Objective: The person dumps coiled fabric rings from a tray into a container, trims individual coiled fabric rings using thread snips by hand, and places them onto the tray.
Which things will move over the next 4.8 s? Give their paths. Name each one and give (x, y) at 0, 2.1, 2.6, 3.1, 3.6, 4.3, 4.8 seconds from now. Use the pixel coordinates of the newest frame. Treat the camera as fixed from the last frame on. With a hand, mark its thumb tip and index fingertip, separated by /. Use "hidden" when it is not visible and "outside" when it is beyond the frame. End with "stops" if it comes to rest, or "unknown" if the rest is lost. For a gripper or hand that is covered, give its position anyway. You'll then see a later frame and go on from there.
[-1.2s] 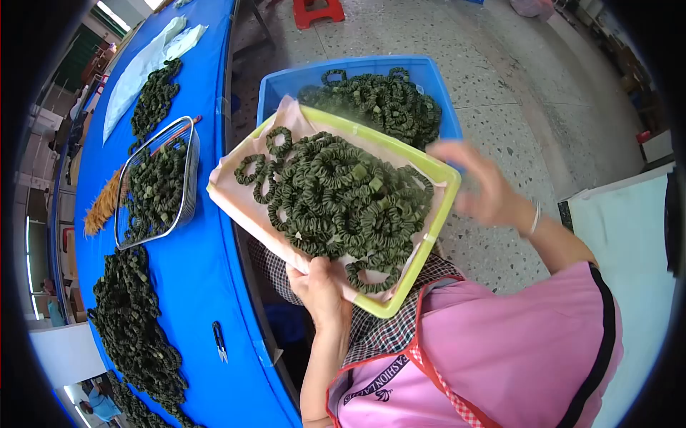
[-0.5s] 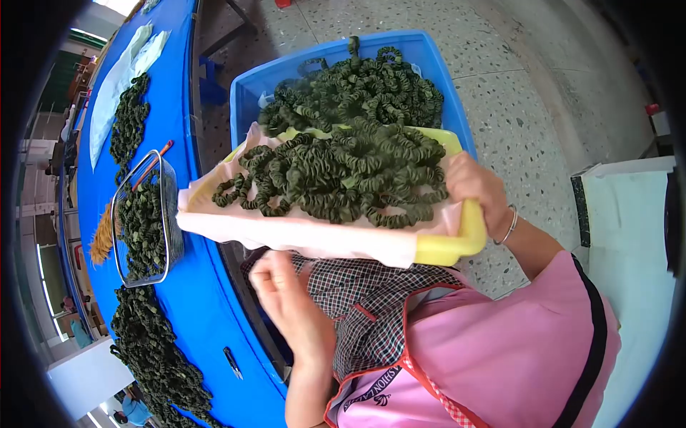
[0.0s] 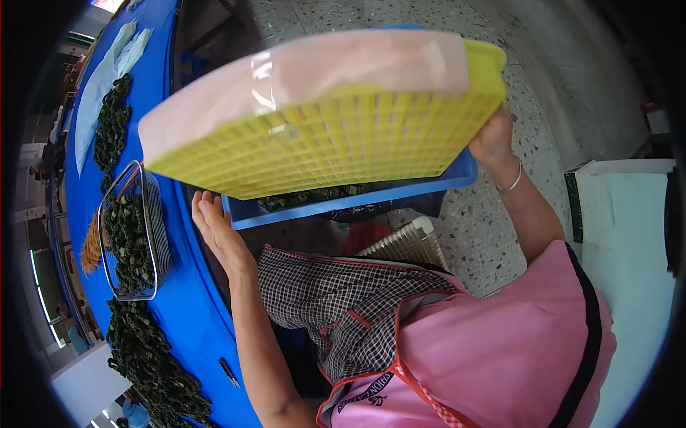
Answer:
yellow plastic tray with pink liner: (322, 118) hidden hidden outside outside outside outside
black thread snips: (229, 372) (229, 372) (229, 372) (229, 372) (229, 372) (222, 374) (213, 368)

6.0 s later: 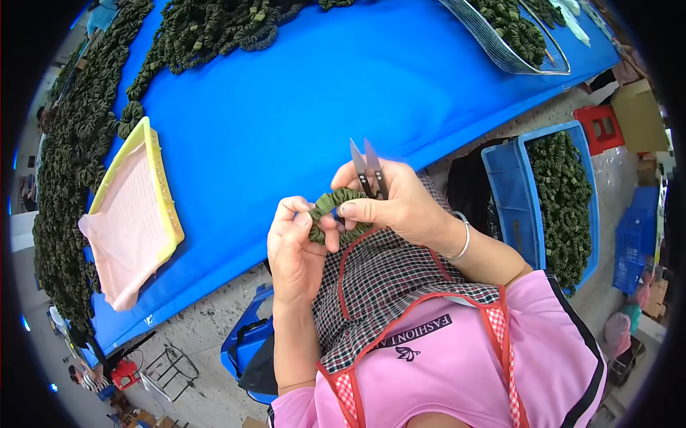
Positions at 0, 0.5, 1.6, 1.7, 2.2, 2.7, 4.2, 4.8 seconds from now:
black thread snips: (370, 171) (414, 186) (544, 200) (548, 201) (462, 180) (440, 148) (417, 169) (403, 162)
green coiled fabric ring: (340, 215) (394, 210) (343, 159) (343, 158) (387, 178) (381, 206) (398, 230) (378, 214)
left hand: (303, 210)/(309, 204) (354, 191)/(349, 207) (320, 140)/(318, 152) (319, 141)/(318, 153) (364, 167)/(366, 153) (341, 191)/(341, 178) (372, 220)/(378, 221) (358, 223)/(352, 201)
right hand: (345, 207)/(338, 187) (416, 201)/(409, 193) (562, 208)/(554, 210) (549, 212)/(543, 217) (474, 205)/(477, 180) (417, 171)/(407, 175) (398, 187)/(398, 197) (379, 177)/(380, 186)

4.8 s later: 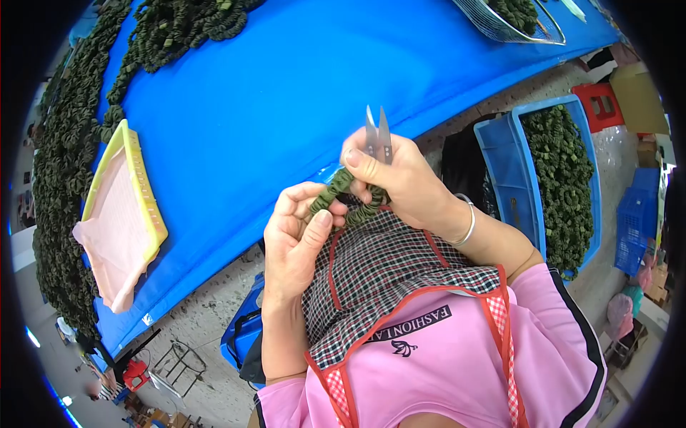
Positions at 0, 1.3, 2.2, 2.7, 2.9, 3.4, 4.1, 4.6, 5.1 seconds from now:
black thread snips: (378, 139) (335, 146) (303, 165) (332, 74) hidden hidden hidden hidden (165, 299)
green coiled fabric ring: (348, 199) (321, 208) (310, 213) (304, 225) (259, 240) hidden hidden hidden (271, 270)
left hand: (327, 209)/(322, 186) (263, 217)/(281, 216) (248, 209)/(275, 204) (233, 228)/(261, 224) (161, 286)/(182, 267) unknown
right hand: (345, 158)/(348, 167) (301, 174)/(305, 182) (273, 177)/(275, 195) outside/(216, 42) unknown

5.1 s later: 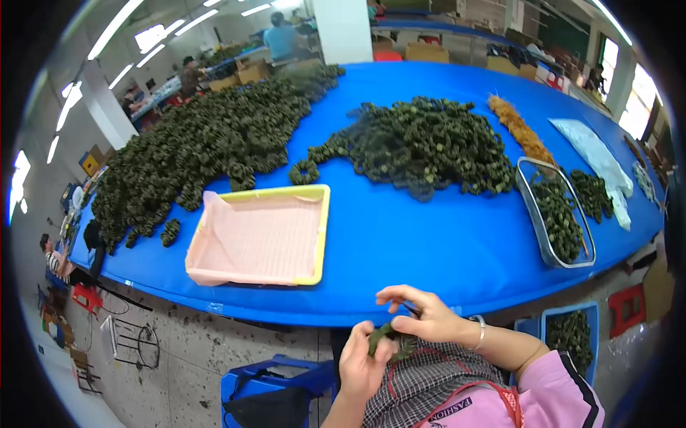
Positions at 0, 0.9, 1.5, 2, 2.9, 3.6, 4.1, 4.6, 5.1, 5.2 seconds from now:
black thread snips: (408, 309) (446, 275) (450, 267) (457, 264) (461, 307) (457, 313) (470, 316) (447, 328) (469, 312) (467, 310)
green coiled fabric ring: (390, 341) (333, 285) (251, 241) stops
green coiled fabric ring: hidden hidden (404, 174) (444, 266) (445, 324) (437, 323) (433, 330) (436, 330) (446, 323) (446, 321)
left hand: (360, 334)/(371, 330) (349, 259)/(350, 264) (409, 188)/(405, 180) (425, 270)/(427, 270) (424, 323)/(421, 322) (416, 325)/(422, 322) (426, 343)/(423, 341) (422, 332)/(421, 331) (426, 329)/(425, 328) (427, 329)/(425, 326)
right hand: (397, 315)/(386, 298) (436, 275)/(440, 265) (453, 262)/(457, 261) (445, 265)/(439, 262) (444, 315)/(438, 317) (440, 314)/(440, 318) (446, 318)/(454, 316) (430, 335)/(426, 331) (453, 316)/(452, 326) (449, 314)/(449, 324)

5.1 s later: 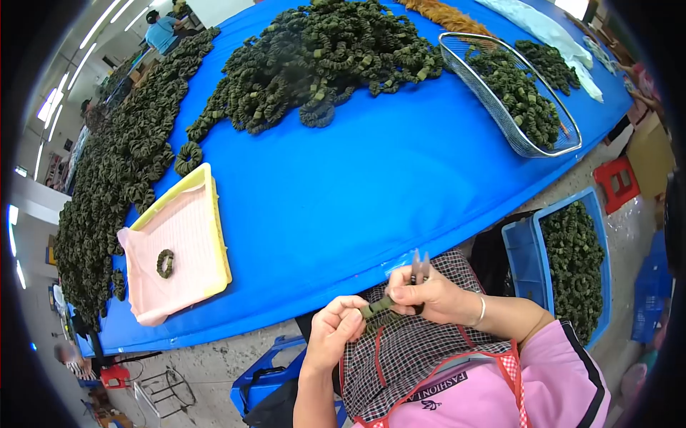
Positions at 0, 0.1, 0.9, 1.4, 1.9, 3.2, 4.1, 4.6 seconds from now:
black thread snips: (419, 273) (417, 269) (409, 279) (419, 269) (395, 282) (322, 192) (405, 272) (405, 271)
green coiled fabric ring: (381, 310) (381, 304) (374, 304) (378, 305) (367, 303) (176, 247) stops
green coiled fabric ring: (317, 112) (317, 112) (317, 112) (317, 112) (317, 112) (309, 206) (373, 318) (365, 320)
left hand: (363, 314)/(366, 308) (367, 309)/(366, 302) (361, 303)/(359, 301) (370, 305)/(366, 310) (354, 299)/(358, 300) (326, 265)/(304, 250) (346, 316)/(357, 303) (368, 327)/(363, 318)
right hand: (394, 289)/(401, 300) (389, 284)/(397, 296) (392, 291)/(396, 303) (399, 286)/(406, 298) (375, 289)/(373, 303) (321, 198)/(312, 188) (382, 301)/(379, 286) (381, 300)/(385, 277)

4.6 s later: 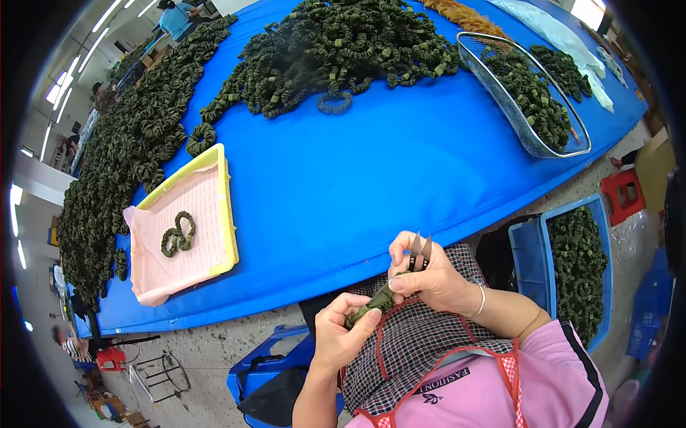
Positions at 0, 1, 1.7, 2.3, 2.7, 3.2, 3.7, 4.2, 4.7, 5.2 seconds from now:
black thread snips: (419, 255) (410, 246) (411, 253) (420, 219) (410, 222) (417, 219) (404, 253) (406, 272) (413, 260) (415, 256)
green coiled fabric ring: (374, 305) (378, 286) (385, 294) (208, 238) (183, 231) stops
green coiled fabric ring: (334, 102) (334, 102) (334, 102) (334, 102) (334, 102) (356, 183) (370, 273) (380, 294) stops
left hand: (377, 311)/(373, 302) (345, 284)/(355, 272) (368, 292)/(377, 288) (212, 238)/(196, 234) (336, 140)/(327, 117) (341, 172)/(346, 165) (354, 289)/(350, 273) (372, 299)/(369, 290) (366, 305)/(366, 300) (370, 300)/(369, 292)
right hand: (394, 283)/(398, 260) (386, 255)/(386, 262) (389, 262)/(383, 258) (404, 215)/(408, 213) (415, 212)/(416, 208) (413, 209)/(419, 205) (380, 268)/(371, 260) (385, 289)/(385, 288) (390, 274)/(390, 277) (394, 268)/(394, 275)

